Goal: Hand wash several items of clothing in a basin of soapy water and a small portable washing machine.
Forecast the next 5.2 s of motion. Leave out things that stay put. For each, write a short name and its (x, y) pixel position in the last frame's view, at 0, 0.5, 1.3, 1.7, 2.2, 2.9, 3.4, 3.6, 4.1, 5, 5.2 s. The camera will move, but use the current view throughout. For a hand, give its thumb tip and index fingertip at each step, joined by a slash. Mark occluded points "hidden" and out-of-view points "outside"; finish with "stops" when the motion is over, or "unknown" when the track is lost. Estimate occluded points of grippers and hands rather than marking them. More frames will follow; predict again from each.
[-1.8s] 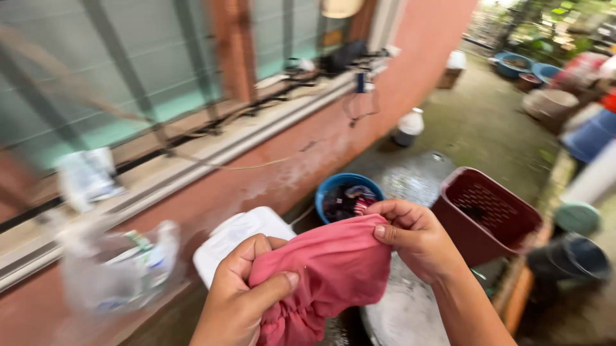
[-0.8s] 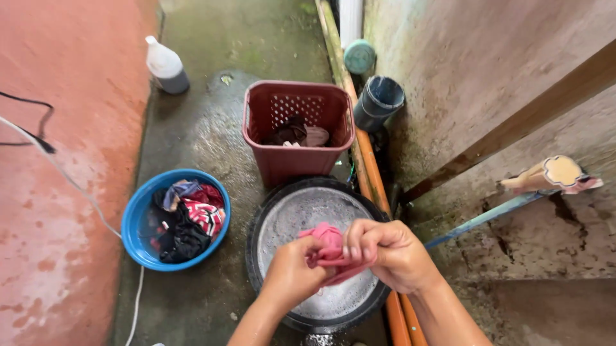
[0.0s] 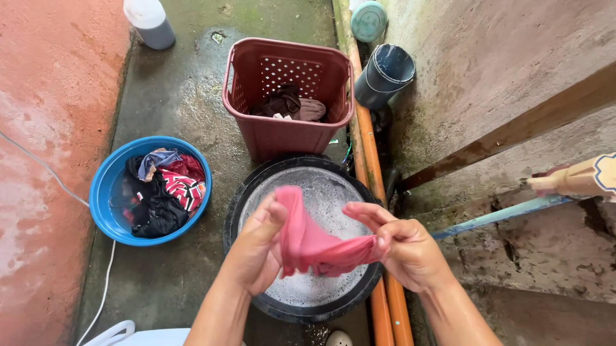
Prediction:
pink garment: (318, 243) (299, 233) (298, 240) (300, 246) (299, 255) (308, 261) (316, 257) (319, 257) (324, 261) (310, 256) (308, 259)
left hand: (278, 205)/(294, 200) (302, 231)/(302, 217) (293, 210)/(300, 209) (292, 218)/(298, 219) (297, 224)/(300, 227) (291, 219)/(301, 228) (310, 229)/(310, 235) (303, 229)/(309, 234) (308, 233)/(313, 237) (300, 235)/(309, 233) (295, 230)/(305, 229)
right hand: (379, 245)/(386, 249) (323, 237)/(323, 236) (306, 215)/(301, 209) (342, 214)/(341, 215) (312, 220)/(307, 223) (284, 231)/(291, 232) (313, 218)/(311, 228) (300, 235)/(301, 241) (297, 238)/(300, 243) (323, 224)/(322, 223) (317, 227)/(316, 221)

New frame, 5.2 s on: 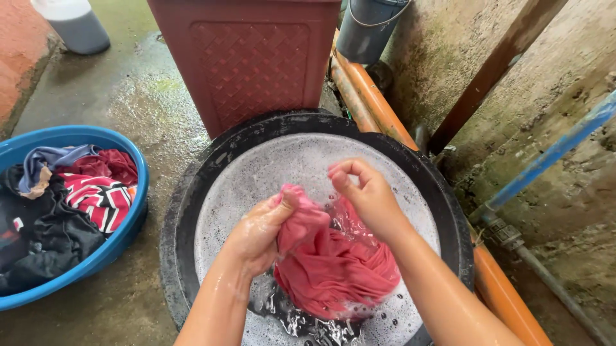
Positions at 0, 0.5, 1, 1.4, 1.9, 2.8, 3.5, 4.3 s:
pink garment: (329, 258) (321, 247) (345, 249) (340, 245) (336, 241) (336, 248) (318, 245) (300, 244)
left hand: (288, 192)/(309, 196) (282, 185)/(289, 194) (315, 219)/(321, 229) (304, 219)/(309, 230) (313, 209)/(322, 214) (334, 198)/(339, 206) (270, 173)/(326, 189) (284, 188)/(299, 186)
right hand: (335, 178)/(329, 180) (325, 210)/(324, 214) (314, 203)/(313, 221) (307, 203)/(309, 220) (320, 185)/(328, 209) (327, 173)/(332, 192) (368, 169)/(321, 160) (331, 240)/(316, 223)

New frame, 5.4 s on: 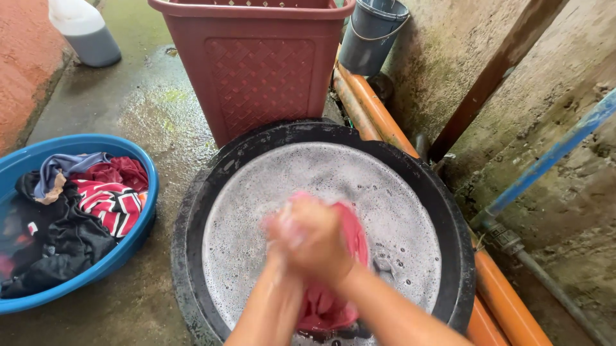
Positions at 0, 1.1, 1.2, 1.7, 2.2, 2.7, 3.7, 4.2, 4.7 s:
pink garment: (333, 264) (310, 249) (307, 247) (299, 234) (296, 226) (299, 222) (308, 219) (301, 224) (312, 240)
left hand: (294, 213)/(306, 220) (214, 180)/(249, 181) (210, 186)/(237, 194) (239, 226)/(253, 188) (214, 222)/(227, 185) (222, 233)/(220, 186) (223, 199)/(232, 197) (246, 196)/(251, 167) (274, 205)/(285, 192)
right hand: (265, 247)/(288, 245) (314, 219)/(307, 205) (326, 209)/(321, 207) (365, 170)/(361, 168) (388, 165)/(383, 164) (401, 155)/(390, 153) (401, 156)/(399, 152) (370, 230)/(366, 222) (325, 213)/(315, 195)

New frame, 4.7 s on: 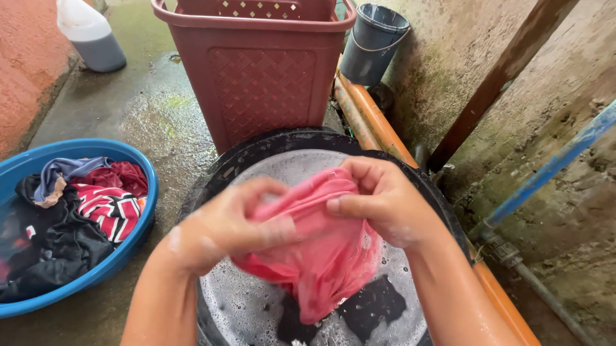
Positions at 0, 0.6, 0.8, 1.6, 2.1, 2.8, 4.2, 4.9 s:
pink garment: (318, 242) (285, 238) (290, 237) (303, 254) (332, 270) (331, 301) (308, 260) (335, 266)
left hand: (280, 207)/(291, 194) (189, 168)/(208, 165) (225, 182)/(239, 180) (236, 188)/(256, 187) (303, 227)/(312, 237) (312, 225)/(323, 232) (268, 200)/(272, 192) (284, 203)/(300, 220)
right hand: (331, 216)/(320, 198) (345, 200)/(335, 206) (363, 167)/(338, 177) (318, 240)/(315, 226) (304, 228)/(312, 246) (304, 224)/(314, 247) (323, 209)/(318, 214) (278, 218)/(284, 230)

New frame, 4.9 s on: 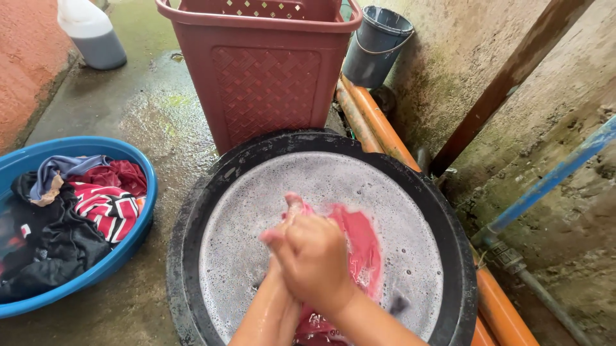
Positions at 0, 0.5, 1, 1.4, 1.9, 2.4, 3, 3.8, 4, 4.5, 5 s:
pink garment: (343, 264) (342, 262) (343, 268) (345, 287) (349, 286) (337, 268) (331, 262) (347, 279) stops
left hand: (290, 200)/(307, 218) (323, 227)/(328, 231) (323, 233)/(325, 233) (342, 217)/(346, 222) (320, 226)/(330, 233) (311, 228)/(321, 213) (298, 208)/(296, 212) (327, 211)/(341, 218) (323, 217)/(332, 232) (331, 223)/(333, 230) (321, 222)/(326, 231)
right hand: (286, 215)/(291, 227) (318, 216)/(327, 233) (323, 211)/(331, 231) (319, 223)/(331, 233) (314, 233)/(323, 243) (369, 194)/(365, 208) (373, 183)/(364, 194) (321, 231)/(324, 237) (325, 210)/(329, 227) (318, 213)/(321, 224) (309, 218)/(310, 226)

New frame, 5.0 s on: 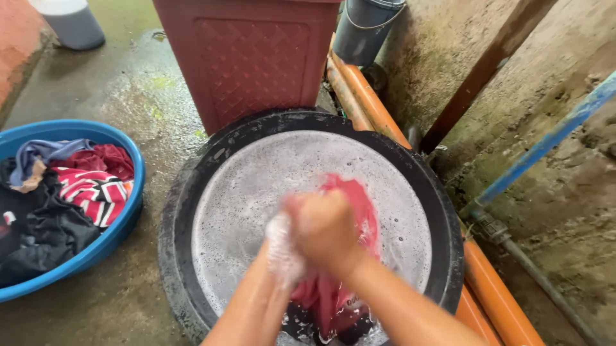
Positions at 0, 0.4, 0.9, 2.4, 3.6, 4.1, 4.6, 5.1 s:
pink garment: (335, 255) (338, 264) (337, 266) (321, 238) (312, 230) (308, 236) (302, 233) (306, 240)
left hand: (311, 201)/(317, 209) (320, 200)/(325, 210) (313, 198)/(316, 208) (285, 192)/(299, 177) (292, 203)/(301, 182) (309, 224)/(299, 170) (284, 202)/(284, 163) (273, 190)/(283, 170)
right hand: (299, 195)/(301, 203) (306, 196)/(305, 204) (312, 188)/(311, 206) (369, 149)/(351, 173) (344, 177)/(341, 180) (333, 172)/(328, 173) (327, 187)/(312, 188) (323, 192)/(320, 204)

